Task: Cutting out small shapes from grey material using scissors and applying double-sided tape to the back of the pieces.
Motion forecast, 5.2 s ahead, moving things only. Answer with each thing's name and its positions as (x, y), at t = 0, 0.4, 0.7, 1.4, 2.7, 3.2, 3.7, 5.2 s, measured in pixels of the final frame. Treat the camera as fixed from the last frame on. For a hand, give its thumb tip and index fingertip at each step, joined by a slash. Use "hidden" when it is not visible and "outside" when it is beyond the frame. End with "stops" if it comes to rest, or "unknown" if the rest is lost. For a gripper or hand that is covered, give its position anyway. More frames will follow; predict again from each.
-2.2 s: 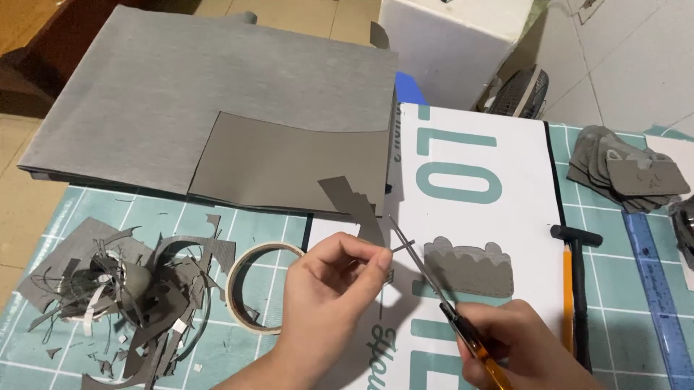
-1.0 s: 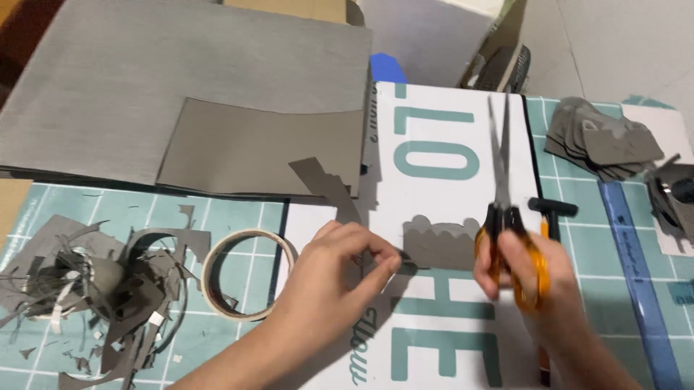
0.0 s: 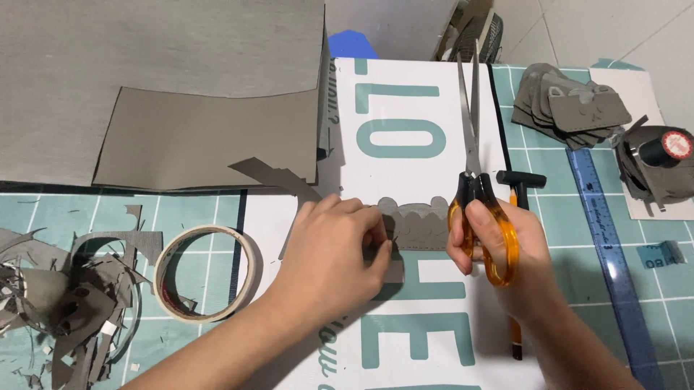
orange-handled scissors: (474, 177) (475, 178) (475, 174) (482, 170) (493, 167) (489, 168) (485, 169) (593, 306)
left hand: (384, 244)/(373, 252) (386, 241)/(374, 246) (380, 243)/(391, 235) (383, 235)/(401, 231) (393, 240)/(390, 239) (391, 234)/(382, 237) (385, 234)/(379, 235) (352, 219)/(356, 212)
right hand: (468, 208)/(457, 245) (470, 208)/(460, 244) (473, 207)/(461, 243) (477, 203)/(467, 241) (489, 204)/(484, 243) (484, 204)/(475, 242) (480, 206)/(469, 239) (591, 336)/(616, 352)

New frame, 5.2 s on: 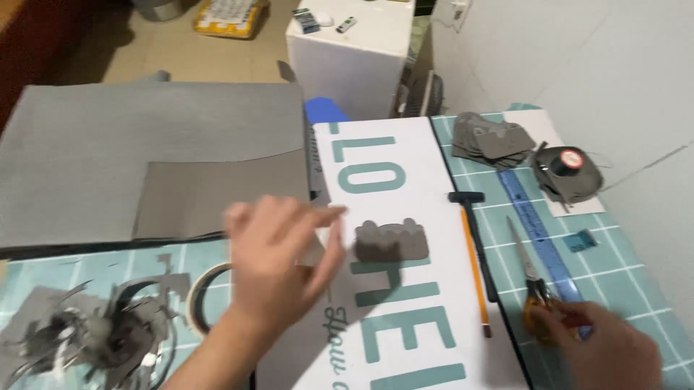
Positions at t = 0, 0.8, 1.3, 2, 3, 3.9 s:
roll of double-sided tape: (222, 300) (242, 289) (373, 287) (339, 292) (332, 287) (328, 294)
left hand: (339, 222)/(341, 218) (257, 318)/(252, 311) (378, 334)/(369, 311) (365, 294)/(362, 296) (371, 303)/(359, 290) (352, 292)/(358, 292)
right hand: (537, 309)/(559, 319) (430, 298)/(433, 294) (390, 273)/(402, 303) (367, 297)/(379, 289) (370, 291)/(380, 289) (389, 293)/(391, 333)

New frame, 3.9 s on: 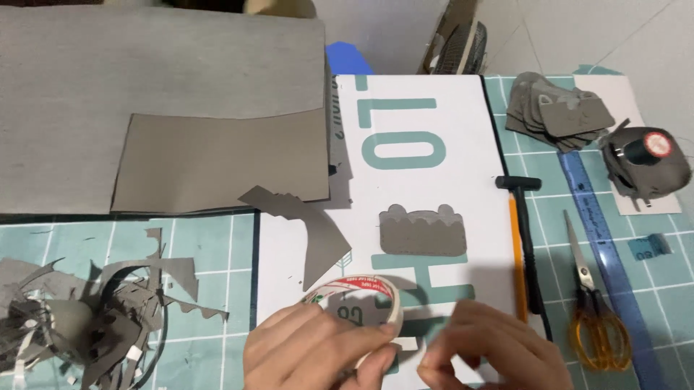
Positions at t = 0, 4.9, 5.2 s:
orange-handled scissors: (589, 290) (456, 371) (466, 356)
roll of double-sided tape: (350, 316) (361, 323) (317, 327)
left hand: (392, 344)/(394, 329) (395, 345)/(397, 324) (364, 317)/(359, 299)
right hand: (434, 331)/(431, 379) (466, 385)/outside outside/(484, 353)

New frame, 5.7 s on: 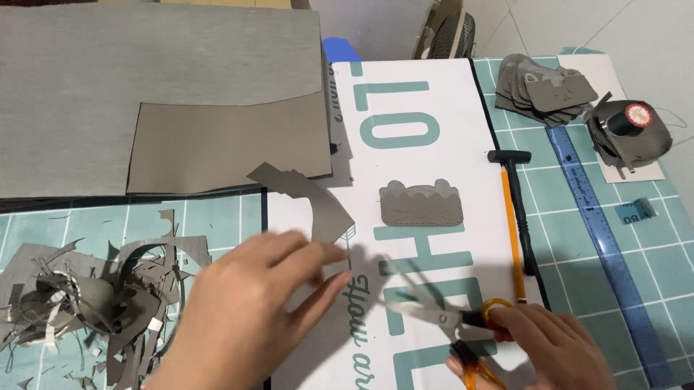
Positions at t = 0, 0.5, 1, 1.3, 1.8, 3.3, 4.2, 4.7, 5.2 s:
orange-handled scissors: (453, 321) (437, 334) (437, 333) (439, 319) (435, 309) stops
roll of double-sided tape: (302, 278) (282, 281) stops
small piece of white tape: (403, 309) (387, 306) (383, 317) (391, 287) (396, 281) (394, 273) (395, 275) (391, 284) (405, 288)
left hand: (346, 276)/(339, 261) (358, 283)/(370, 290) (376, 311)/(375, 304) (383, 292)/(387, 292) (381, 286)/(392, 282) (382, 276)/(384, 274) (383, 272)/(386, 280) (373, 279)/(371, 277) (384, 290)/(381, 279)
right hand: (461, 389)/(482, 308) outside/(476, 310) (468, 389)/(475, 313) (482, 384)/(480, 301) (481, 252)/(479, 253) (399, 274)/(388, 278) (398, 283)/(397, 281) (414, 286)/(416, 292) (403, 305)/(409, 314)

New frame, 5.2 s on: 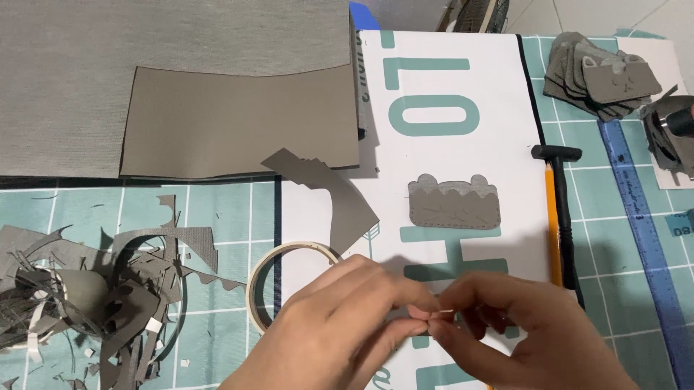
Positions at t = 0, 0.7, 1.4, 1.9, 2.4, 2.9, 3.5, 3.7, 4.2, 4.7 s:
small piece of white tape: (442, 312) (430, 308) (421, 303) (421, 305) (427, 302) (433, 304) (431, 306) (431, 307) (430, 313) (431, 314)
left hand: (429, 325)/(426, 311) (417, 308)/(415, 307) (415, 309)/(404, 301) (417, 303)/(402, 299) (421, 301)/(411, 298) (426, 300)/(415, 306) (426, 305)/(413, 304) (422, 305)/(413, 308) (425, 313)/(414, 319) (424, 313)/(414, 323)
right hand: (431, 322)/(437, 333) (441, 304)/(440, 299) (434, 309)/(429, 300) (429, 313)/(428, 308) (435, 310)/(431, 303) (445, 302)/(432, 297) (440, 309)/(431, 302) (439, 311)/(427, 303) (441, 314)/(429, 312) (439, 320)/(427, 313)

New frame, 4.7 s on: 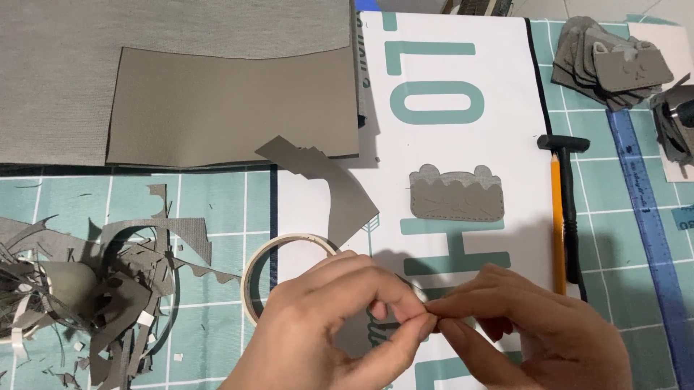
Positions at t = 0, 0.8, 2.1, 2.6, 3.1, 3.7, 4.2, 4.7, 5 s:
small piece of white tape: (433, 313) (435, 309) (430, 297) (437, 305) (442, 307) (445, 311) (451, 316) (448, 307) (443, 303)
left hand: (426, 313)/(415, 323) (419, 311)/(421, 317) (421, 305)/(421, 301) (429, 306)/(433, 310) (430, 314)/(434, 308) (434, 318)/(437, 317) (448, 325)/(446, 309) (427, 304)/(436, 303) (436, 311)/(437, 306)
right hand: (441, 319)/(428, 311) (449, 303)/(443, 305) (439, 315)/(432, 305) (447, 308)/(444, 312) (454, 300)/(450, 312) (455, 300)/(454, 318) (461, 303)/(459, 321) (455, 314)/(464, 292) (440, 314)/(447, 286)

